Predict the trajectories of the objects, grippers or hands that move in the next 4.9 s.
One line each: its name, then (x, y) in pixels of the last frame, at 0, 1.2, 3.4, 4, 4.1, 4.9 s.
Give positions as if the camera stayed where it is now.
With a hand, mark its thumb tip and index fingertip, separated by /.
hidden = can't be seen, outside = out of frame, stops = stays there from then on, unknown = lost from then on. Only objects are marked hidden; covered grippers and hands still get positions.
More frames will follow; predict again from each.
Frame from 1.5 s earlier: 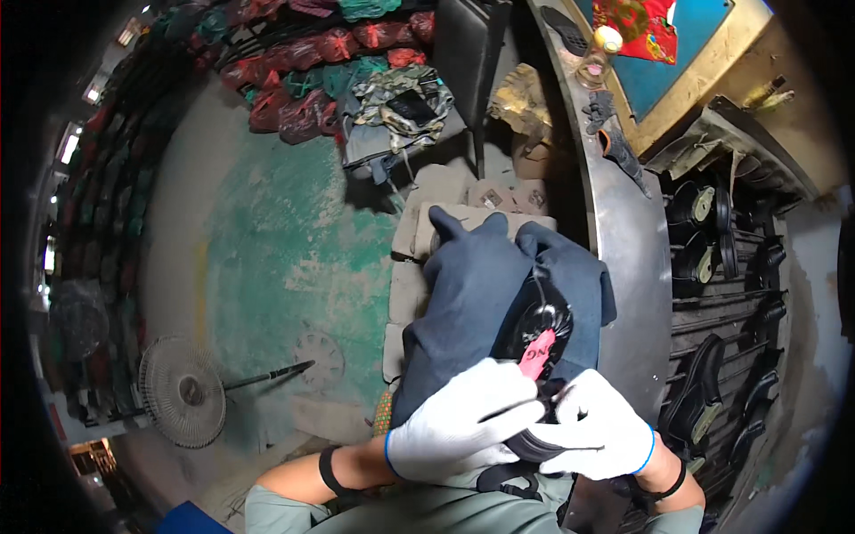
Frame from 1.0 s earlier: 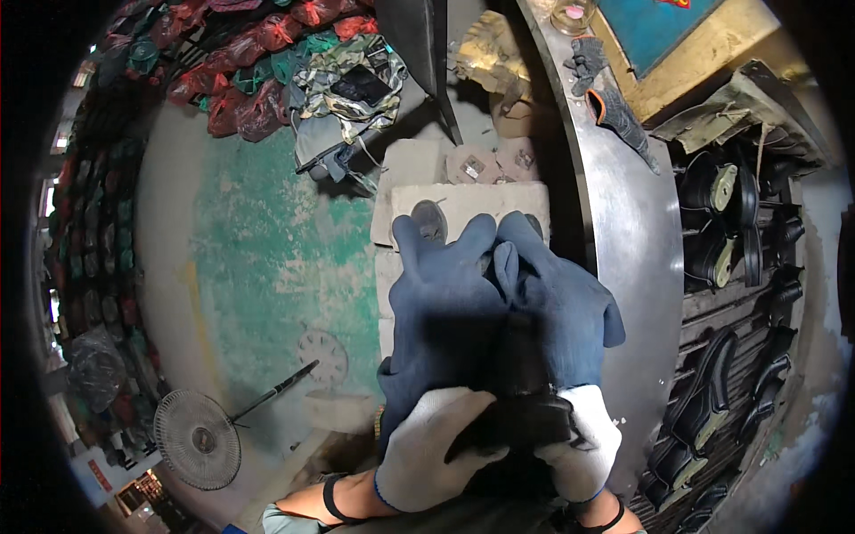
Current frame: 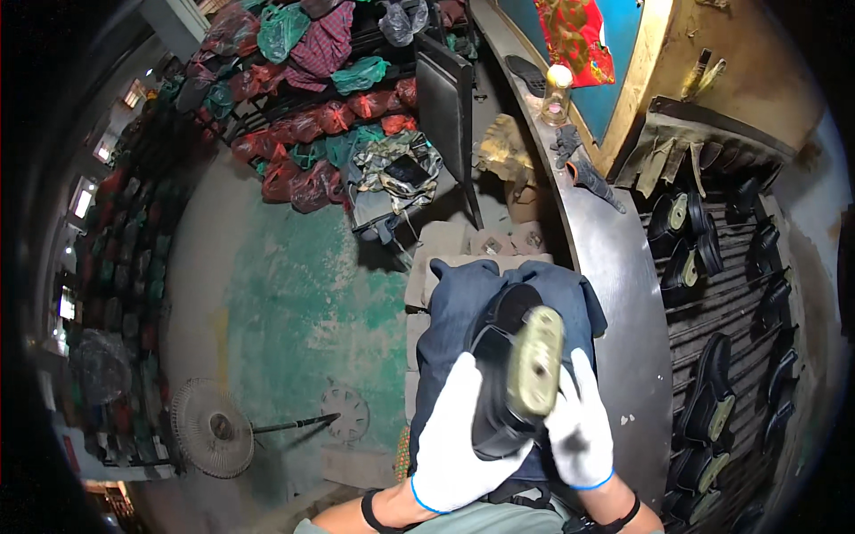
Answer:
black leather shoe on a last: (514, 374) (493, 392) (707, 379) stops
black leather shoe upper on a last: hidden hidden (691, 288) (691, 288) (691, 288) (683, 341)
black rubber sole: hidden hidden (637, 296) (586, 352) (556, 360) (521, 393)
left hand: (525, 449)/(481, 374) (469, 345)/(512, 348) (541, 364)/(548, 353) (577, 355)/(589, 333) (568, 361)/(580, 343) (538, 363)/(554, 318)
right hand: (580, 412)/(567, 363) (522, 356)/(534, 319) (632, 363)/(642, 341) (636, 380)/(676, 351) (660, 344)/(699, 329) (693, 384)/(672, 331)

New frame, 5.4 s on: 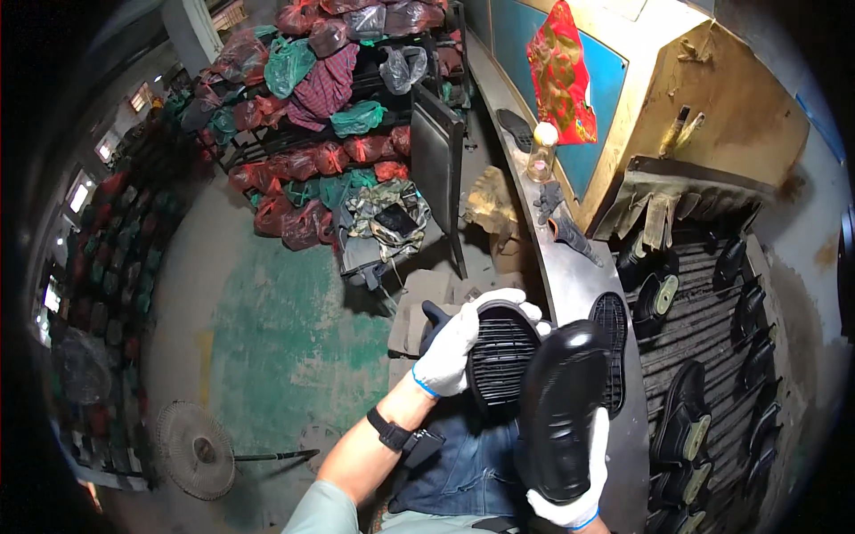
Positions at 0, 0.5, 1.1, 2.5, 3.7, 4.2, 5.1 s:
black leather shoe upper on a last: (561, 411) (522, 413) (515, 401) (501, 388) (506, 397) (538, 414) (453, 433)
black rubber sole: (502, 355) (508, 342) (506, 360) (518, 455) (481, 454) (500, 407) (445, 416)
left hand: (475, 313)/(526, 295) (484, 352)/(538, 306) (496, 357)/(538, 313) (495, 470)/(502, 437) (527, 473)/(480, 392) (525, 478)/(524, 417) (448, 416)/(442, 367)
right hand: (525, 487)/(596, 407) (498, 495)/(565, 420) (499, 483)/(550, 407) (531, 487)/(519, 451) (524, 464)/(534, 434) (583, 439)/(540, 417) (446, 497)/(464, 413)

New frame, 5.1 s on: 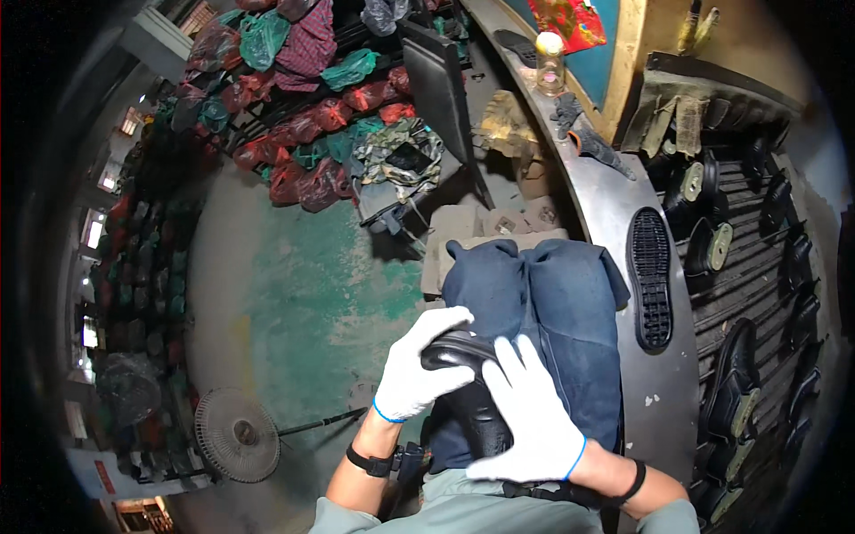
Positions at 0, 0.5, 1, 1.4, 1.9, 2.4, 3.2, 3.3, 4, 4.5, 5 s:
black leather shoe upper on a last: (478, 394) (562, 384) (733, 324) (736, 333) stops
black leather shoe upper on a last: (707, 250) (707, 250) (707, 250) (714, 258) (742, 324) (664, 336) (547, 380) (548, 379) (561, 334) (543, 350) (523, 315)
black rubber sole: (468, 374) (539, 387) (716, 327) hidden hidden hidden hidden hidden hidden hidden hidden
black rubber sole: (651, 278) (651, 278) (654, 268) (616, 357) (545, 380) (544, 314) (528, 307) (528, 306) (549, 301) (559, 449) (545, 399)
left hand: (471, 374)/(461, 317) (519, 332)/(520, 302) (660, 347)/(658, 345) (562, 463)/(571, 452) (562, 323)/(556, 290) (555, 291)/(584, 230) (503, 329)/(569, 250) (503, 329)/(569, 250) (545, 443)/(591, 435) (534, 449)/(560, 430) (531, 422)/(544, 381)
right hand: (475, 464)/(489, 370) (575, 468)/(601, 370) (744, 340)/(760, 308) (698, 271)/(726, 260) (746, 365)/(724, 310) (631, 430)/(658, 362) (537, 464)/(601, 369) (538, 462)/(601, 367) (568, 368)/(593, 268) (594, 471)/(568, 442) (574, 454)/(554, 397)

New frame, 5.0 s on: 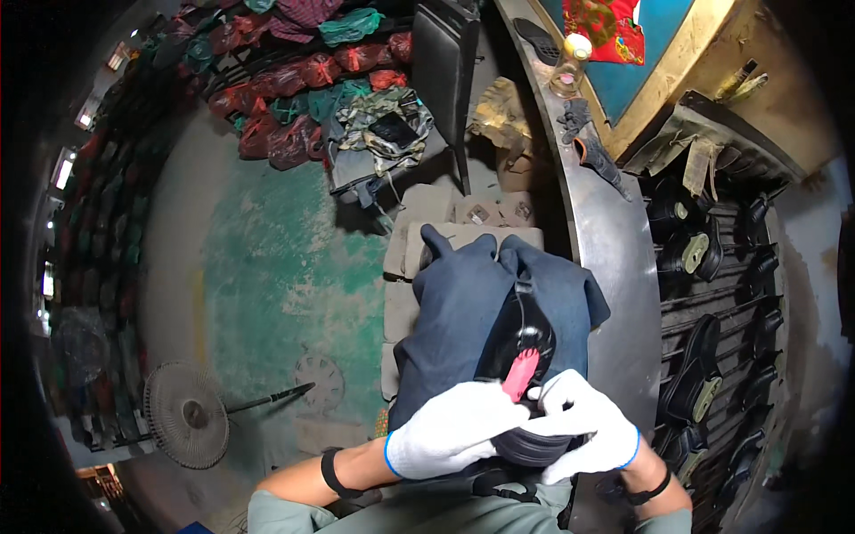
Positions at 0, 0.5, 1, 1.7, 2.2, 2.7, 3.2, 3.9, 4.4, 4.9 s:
black leather shoe upper on a last: (521, 354) (517, 332) (516, 332) (522, 410) (527, 415) (465, 405) (475, 434) (636, 430) (703, 368) (693, 382)
black rubber sole: (532, 441) (514, 357) (500, 373) (480, 395) (484, 412) (503, 407) (480, 394) (617, 411) hidden hidden
black rubber sole: hidden hidden (725, 300) (725, 300) (725, 300) (725, 300) (725, 300) (725, 300) (729, 302) (682, 396)
left hand: (501, 446)/(522, 410) (489, 383)/(485, 336) (487, 376)/(458, 347) (490, 487)/(509, 471) (492, 361)/(494, 322) (443, 354)/(492, 366) (491, 426)/(489, 345) (619, 410)/(639, 370) (678, 356)/(688, 352) (568, 469)/(572, 461)
right hand: (542, 481)/(530, 428) (532, 392)/(549, 339) (503, 393)/(531, 362) (547, 416)/(526, 386) (577, 442)/(542, 406) (514, 397)/(518, 365) (469, 477)/(507, 374) (647, 475)/(669, 421) (680, 385)/(714, 380) (688, 385)/(722, 385)

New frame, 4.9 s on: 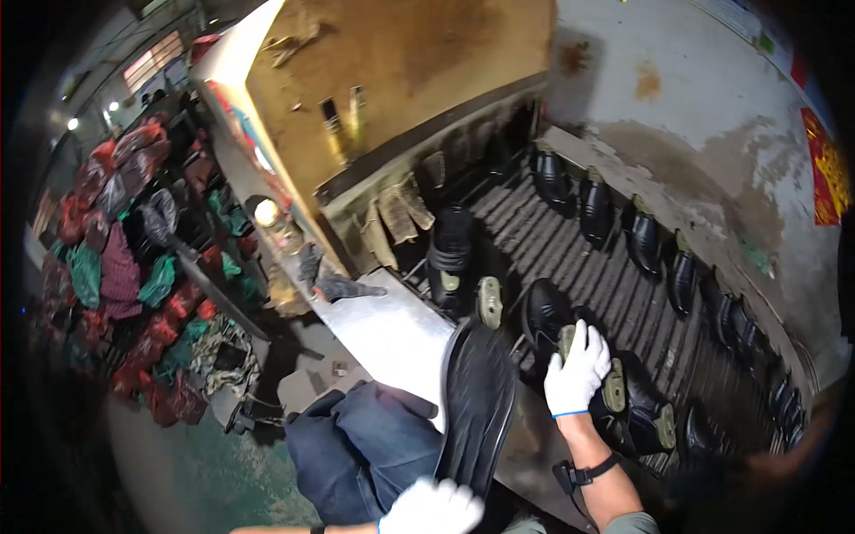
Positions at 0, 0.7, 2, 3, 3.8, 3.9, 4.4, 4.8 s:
black leather shoe upper on a last: (488, 304) (512, 326) (333, 523) (328, 488) (393, 479) (384, 482) (316, 483) (325, 467)
black rubber sole: (474, 407) (361, 514) (278, 486) (289, 489) outside outside (312, 521) (303, 470)
left hand: (464, 513)/(460, 506) (343, 478)/(330, 453) (257, 511)/(290, 431) outside outside/(463, 525) outside/(459, 515) outside/(353, 510) (356, 498)/(325, 478)
right hand: (545, 354)/(574, 322) (549, 338)/(516, 327) outside/(416, 487) (355, 514)/(329, 458) outside outside outside/(378, 510) (383, 486)/(364, 450)

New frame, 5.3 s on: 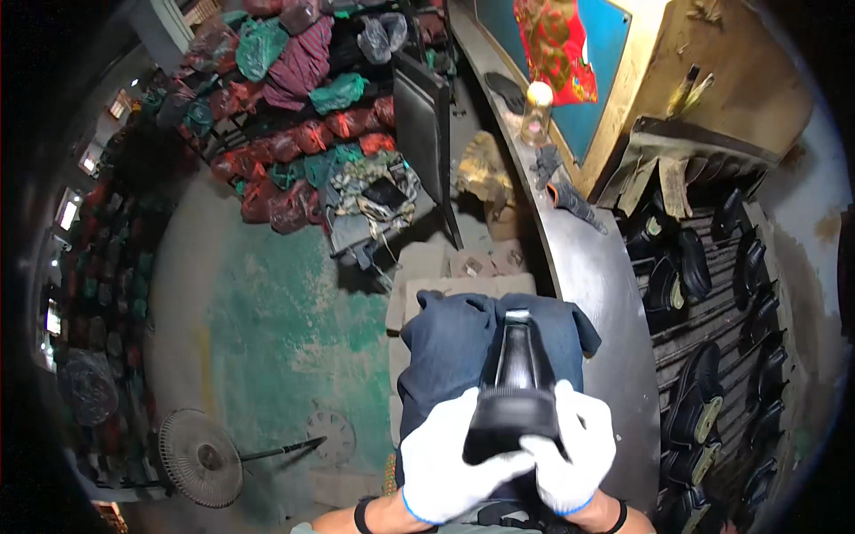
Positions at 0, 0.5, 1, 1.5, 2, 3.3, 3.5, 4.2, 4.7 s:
black leather shoe upper on a last: (514, 380) (539, 439) (530, 438) (525, 440) (498, 435) (531, 436) (529, 411) (489, 415) (510, 429)
black rubber sole: (512, 427) (500, 425) (495, 440) (489, 439) (466, 431) (497, 444) (494, 408) (519, 400) (511, 380)
left hand: (527, 455)/(488, 397) (519, 531)/(543, 503) (485, 389)/(481, 357) (507, 404)/(486, 360) (467, 387)/(465, 363) (512, 348)/(509, 330) (502, 386)/(496, 357) (460, 394)/(480, 373) (514, 422)/(488, 346)
right hand: (520, 441)/(558, 389) (595, 434)/(540, 430) (564, 465)/(537, 435) (549, 485)/(536, 423) (513, 494)/(526, 421) (563, 464)/(542, 416) (540, 469)/(553, 399) (546, 418)/(560, 352) (548, 378)/(534, 319)

